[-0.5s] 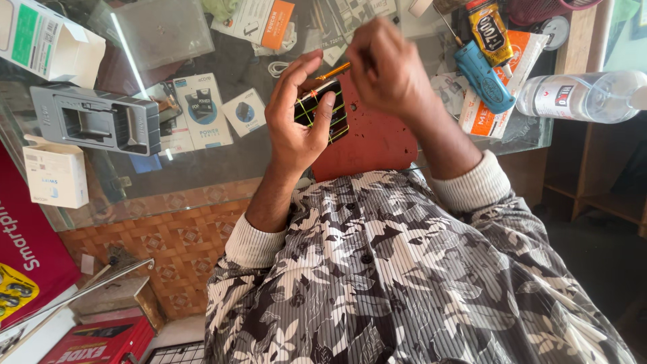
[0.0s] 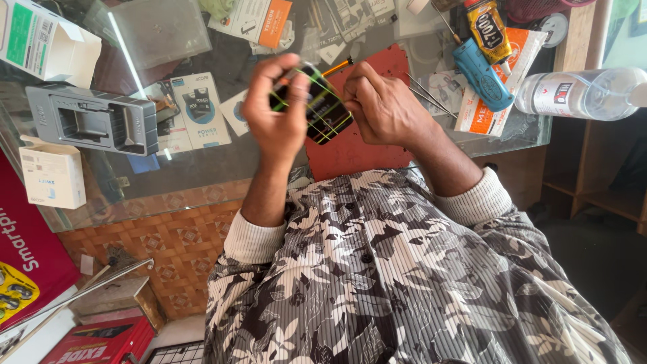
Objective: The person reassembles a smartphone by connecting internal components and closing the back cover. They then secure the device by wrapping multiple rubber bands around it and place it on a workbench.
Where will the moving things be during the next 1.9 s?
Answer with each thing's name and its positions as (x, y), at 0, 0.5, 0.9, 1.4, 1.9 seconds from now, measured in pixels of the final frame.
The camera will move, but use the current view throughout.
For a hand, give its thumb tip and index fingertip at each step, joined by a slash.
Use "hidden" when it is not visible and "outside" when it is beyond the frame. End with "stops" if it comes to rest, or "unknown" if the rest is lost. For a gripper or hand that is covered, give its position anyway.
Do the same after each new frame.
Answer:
black smartphone wrapped with rubber bands: (314, 105) (296, 88) (311, 85) (316, 91) (328, 100)
left hand: (301, 73)/(292, 58) (243, 52)/(240, 38) (242, 49)/(254, 31) (223, 68)/(265, 55) (262, 70)/(299, 62)
right hand: (350, 101)/(355, 94) (363, 112)/(370, 106) (366, 116)/(368, 90) (352, 145)/(370, 79) (340, 149)/(363, 79)

